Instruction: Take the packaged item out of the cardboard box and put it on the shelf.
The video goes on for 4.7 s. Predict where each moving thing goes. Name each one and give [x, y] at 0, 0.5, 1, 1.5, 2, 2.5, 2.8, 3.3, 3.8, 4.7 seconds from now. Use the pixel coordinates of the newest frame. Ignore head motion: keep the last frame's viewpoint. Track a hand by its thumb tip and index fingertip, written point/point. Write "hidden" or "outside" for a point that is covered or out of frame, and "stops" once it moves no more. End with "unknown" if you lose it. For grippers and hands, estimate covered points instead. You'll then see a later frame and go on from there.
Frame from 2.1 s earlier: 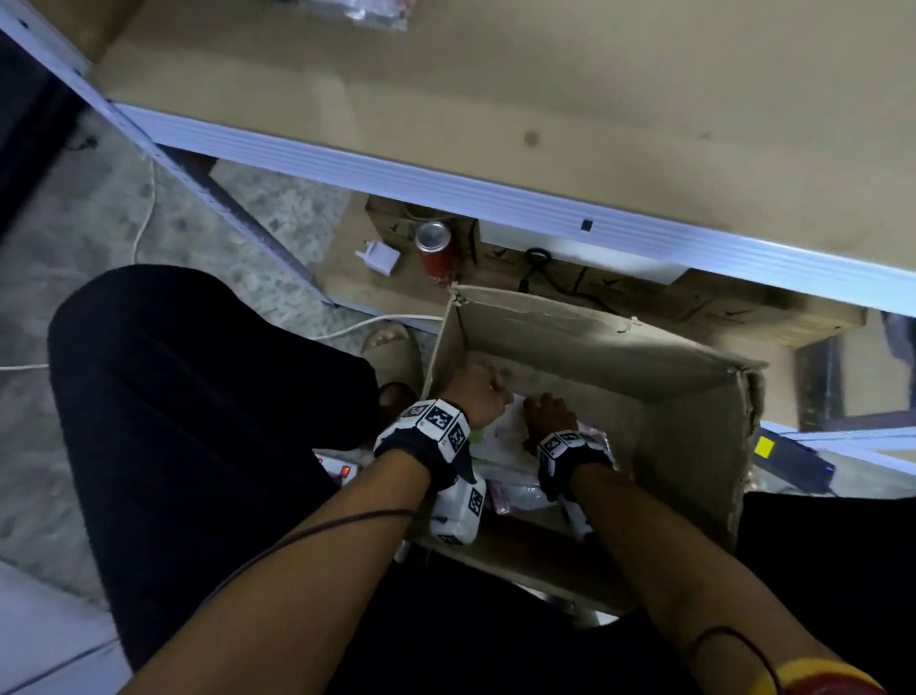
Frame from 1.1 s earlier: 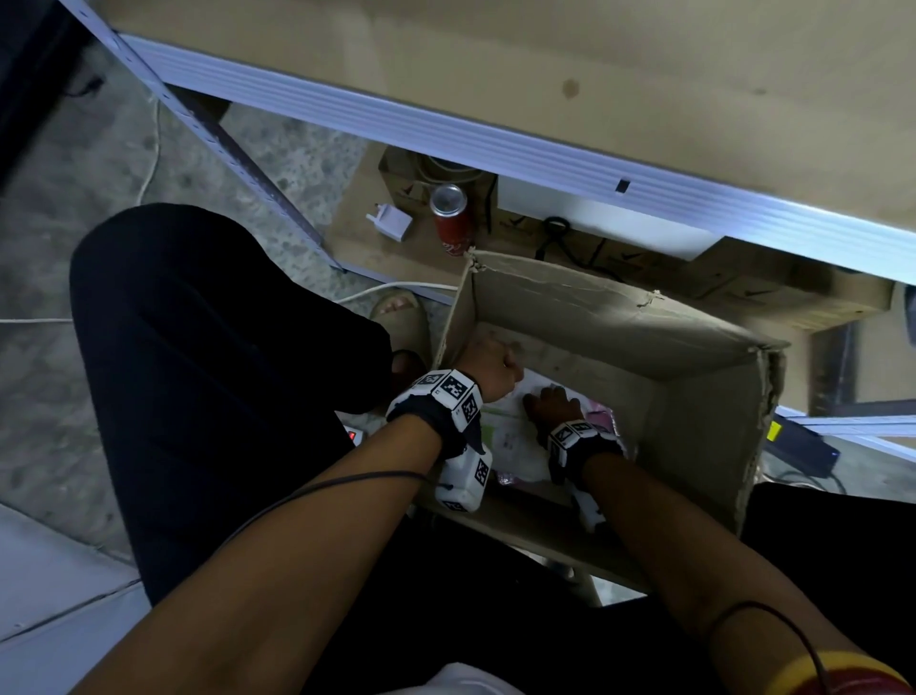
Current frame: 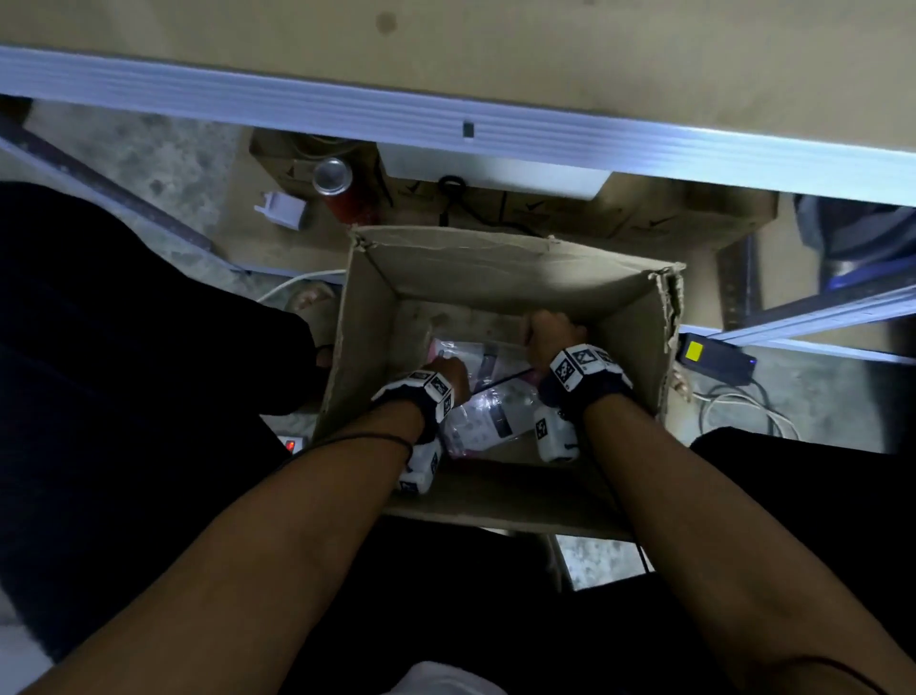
pink and white packet of black stockings: [490, 418] [490, 418] [498, 357] [493, 397] [497, 521] [506, 544] [531, 438] outside outside outside
green packet of beige foot socks: [501, 378] [503, 327] [511, 320] [500, 318] [537, 350] [618, 315] [734, 283] outside outside outside
left hand: [465, 382]/[459, 383] [465, 405]/[464, 389] [459, 362]/[464, 340] [453, 371]/[458, 327] [475, 363]/[480, 374] [480, 317]/[509, 326] [507, 205]/[531, 205] outside outside outside
right hand: [535, 341]/[526, 341] [560, 347]/[550, 341] [558, 344]/[556, 337] [550, 342]/[543, 333] [586, 338]/[563, 323] [714, 310]/[667, 288] [903, 251]/[827, 204] outside outside outside

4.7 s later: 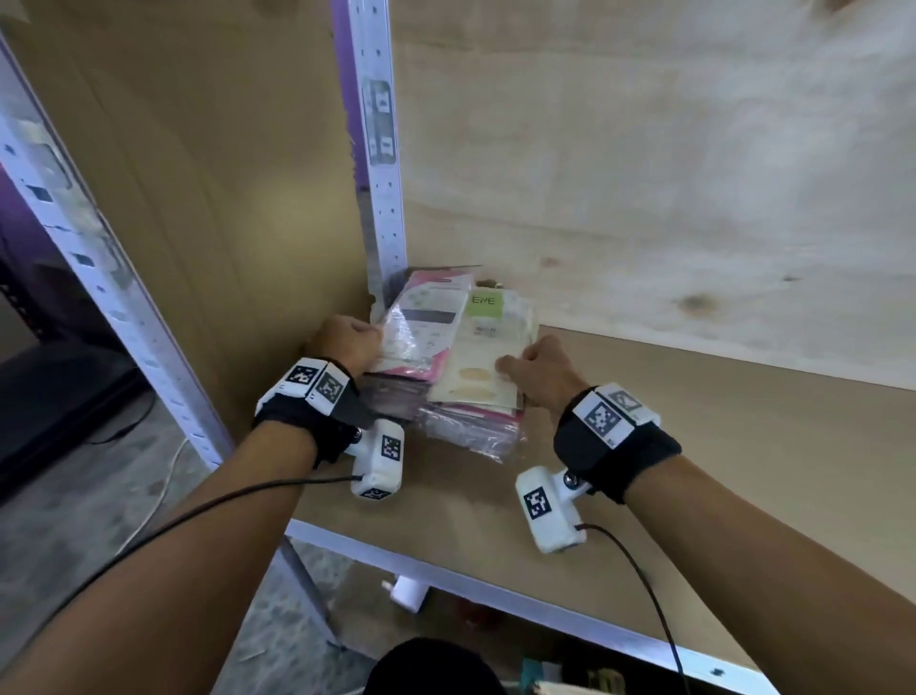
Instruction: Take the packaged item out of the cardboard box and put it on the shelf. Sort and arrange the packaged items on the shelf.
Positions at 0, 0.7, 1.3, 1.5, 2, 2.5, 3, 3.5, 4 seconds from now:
pink and white packet of black stockings: [424, 321] [443, 323] [425, 324] stops
green packet of beige foot socks: [484, 351] [539, 378] [688, 377] [712, 406] [795, 451] [830, 470] [819, 480] [905, 476] outside
left hand: [380, 329]/[382, 344] [425, 325]/[413, 312] [774, 330]/[694, 351] [745, 359]/[730, 371] [822, 387]/[805, 395] [851, 525]/[806, 482] [826, 494]/[778, 462] [898, 482]/[886, 473] outside
right hand: [495, 361]/[513, 360] [540, 411]/[544, 392] [783, 468]/[753, 425] [782, 520]/[773, 442] [895, 518]/[877, 477] [885, 528]/[882, 508] [892, 526]/[896, 494] outside outside

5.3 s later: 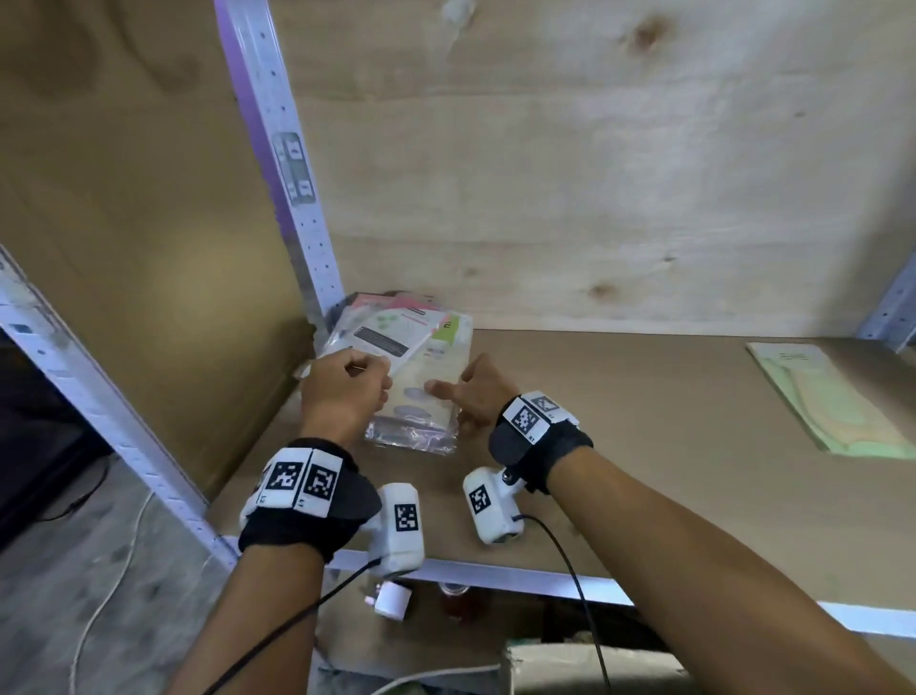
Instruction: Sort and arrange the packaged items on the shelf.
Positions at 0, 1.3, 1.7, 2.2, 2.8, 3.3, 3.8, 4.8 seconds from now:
pink and white packet of black stockings: [384, 340] [394, 352] [394, 352] [394, 352] [394, 352] [394, 352] [394, 352] [356, 362]
green packet of grey foot socks: [429, 375] [630, 367] [670, 398] [720, 394] [776, 386] [835, 396] stops
left hand: [382, 360]/[388, 370] [599, 351]/[604, 354] [631, 363]/[632, 365] [719, 416]/[702, 404] [761, 409]/[736, 389] [813, 422]/[779, 398] [807, 421]/[808, 409] [482, 350]/[481, 344]
right hand: [424, 384]/[451, 386] [690, 428]/[672, 391] [732, 399]/[719, 383] [764, 413]/[761, 393] [831, 433]/[832, 406] [896, 429]/[914, 428] [895, 427]/[896, 424] [607, 419]/[593, 416]

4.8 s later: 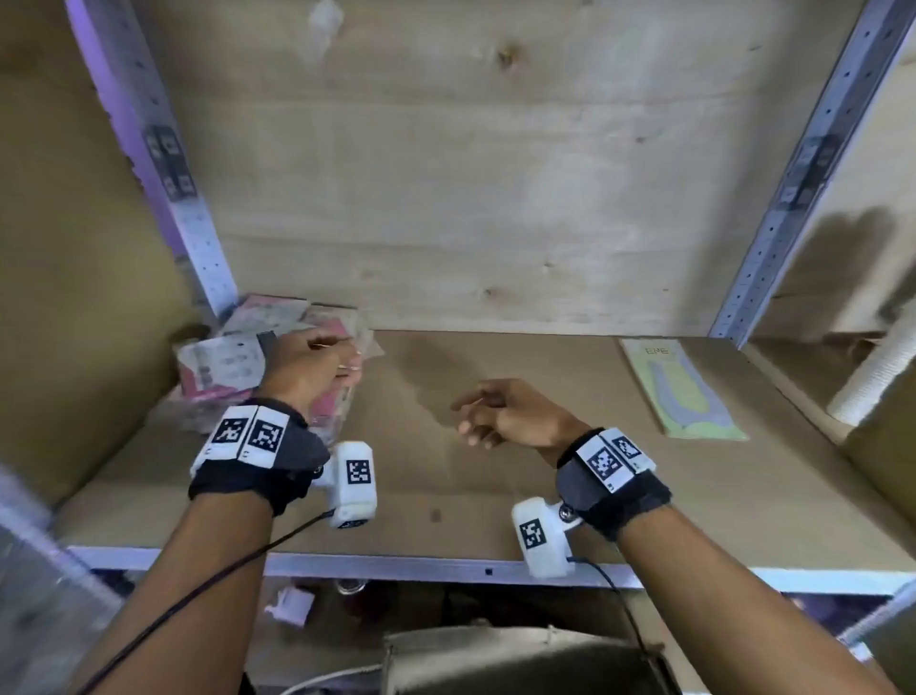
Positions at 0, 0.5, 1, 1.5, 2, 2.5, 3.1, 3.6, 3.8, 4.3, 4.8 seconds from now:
pink and white packet of black stockings: [236, 363] [297, 350] [251, 365] [280, 368] stops
pink and white packet of beige stockings: [329, 401] [297, 396] [386, 388] [501, 377] [553, 346] [532, 374] [515, 431] [511, 436] [502, 435] [534, 384] [558, 391]
left hand: [357, 349]/[357, 343] [256, 350]/[262, 348] [336, 368]/[339, 367] [434, 406]/[440, 342] [499, 365]/[495, 363] [519, 389]/[515, 388] [450, 343]/[448, 352] [438, 337]/[442, 364] [434, 343]/[442, 374] [514, 391]/[499, 412] [545, 427]/[530, 420]
right hand: [473, 412]/[464, 410] [307, 408]/[332, 407] [421, 403]/[422, 401] [544, 360]/[531, 368] [643, 331]/[612, 352] [554, 414]/[548, 407] [579, 442]/[560, 427] [579, 442]/[560, 433] [573, 442]/[559, 440] [572, 413]/[566, 407] [575, 422]/[588, 418]

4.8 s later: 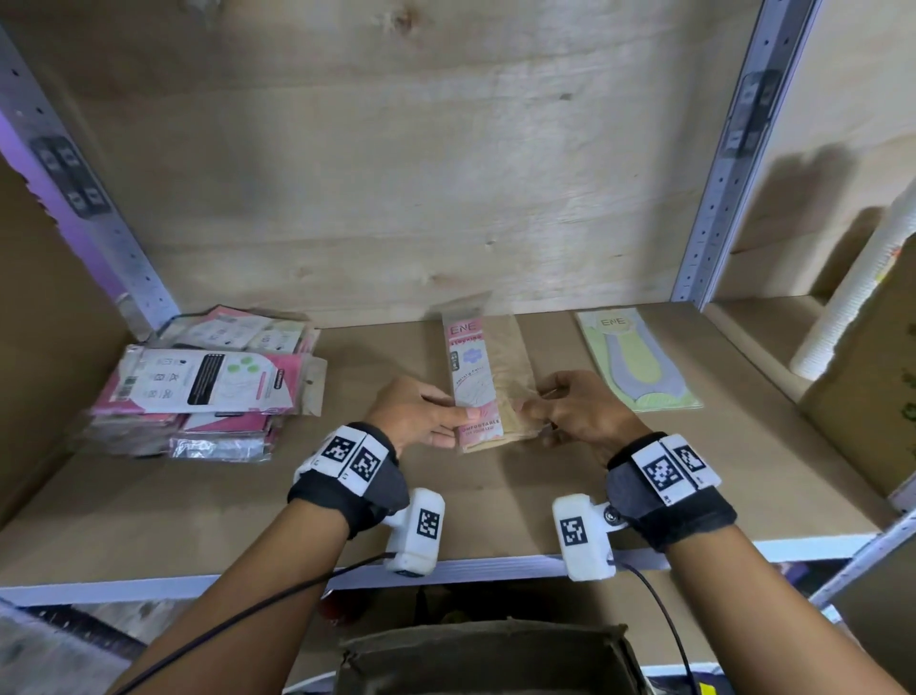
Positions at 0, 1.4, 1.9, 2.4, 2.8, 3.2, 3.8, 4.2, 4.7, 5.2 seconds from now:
pink and white packet of black stockings: [203, 381] [203, 381] [203, 381] [218, 386] [222, 388] [289, 362] [391, 359] [422, 364] [439, 392] [435, 385]
pink and white packet of beige stockings: [490, 377] [534, 368] [513, 357] stops
left hand: [479, 416]/[467, 409] [520, 402]/[513, 393] [394, 353]/[384, 348] [175, 371]/[173, 361] [165, 380]/[160, 369] [272, 415]/[265, 367] [374, 339]/[376, 344] [376, 314]/[381, 327] [352, 314]/[354, 333] [344, 320]/[363, 340]
right hand: [511, 407]/[529, 401] [556, 400]/[570, 379] [488, 384]/[491, 376] [275, 391]/[303, 393] [273, 406]/[311, 399] [312, 359]/[311, 366] [431, 382]/[433, 383] [472, 391]/[461, 375] [512, 399]/[488, 382] [510, 390]/[495, 380]

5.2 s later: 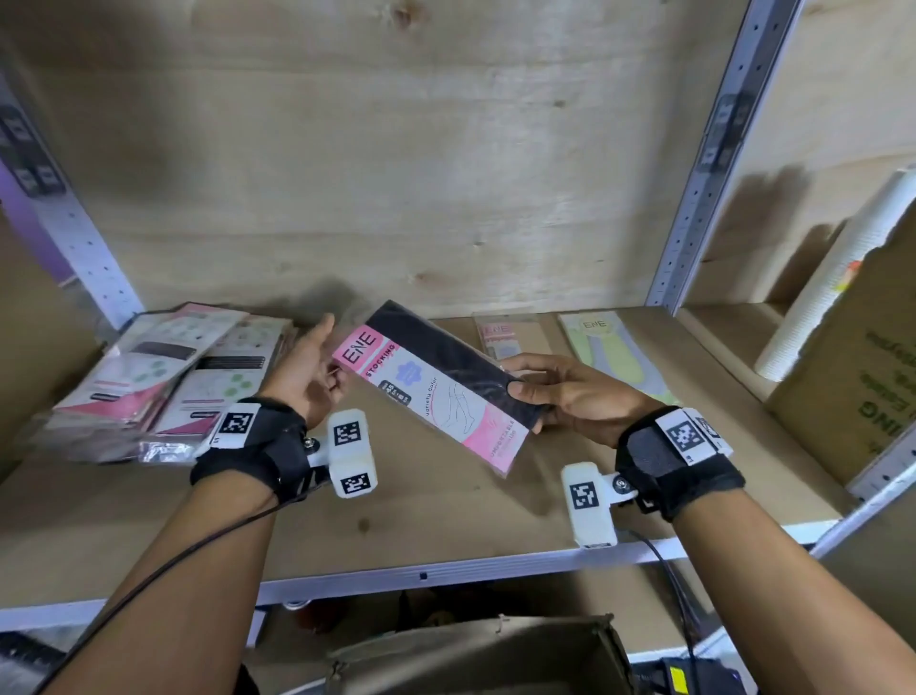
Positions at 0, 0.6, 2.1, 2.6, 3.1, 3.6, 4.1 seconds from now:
pink and white packet of black stockings: [438, 384] [407, 372] [419, 378] [383, 378] stops
pink and white packet of black stockings: [222, 378] [222, 378] [222, 378] [222, 378] [207, 383] [258, 375] [329, 316]
left hand: [337, 317]/[356, 338] [398, 403]/[392, 398] [406, 415]/[402, 399] [262, 359]/[271, 363] [156, 385]/[160, 389] [205, 414]/[224, 368] [329, 337]/[326, 324]
right hand: [509, 390]/[495, 379] [438, 389]/[448, 382] [458, 412]/[476, 400] [359, 390]/[362, 386] [219, 402]/[256, 393] [303, 371]/[310, 352] [398, 282]/[394, 300]

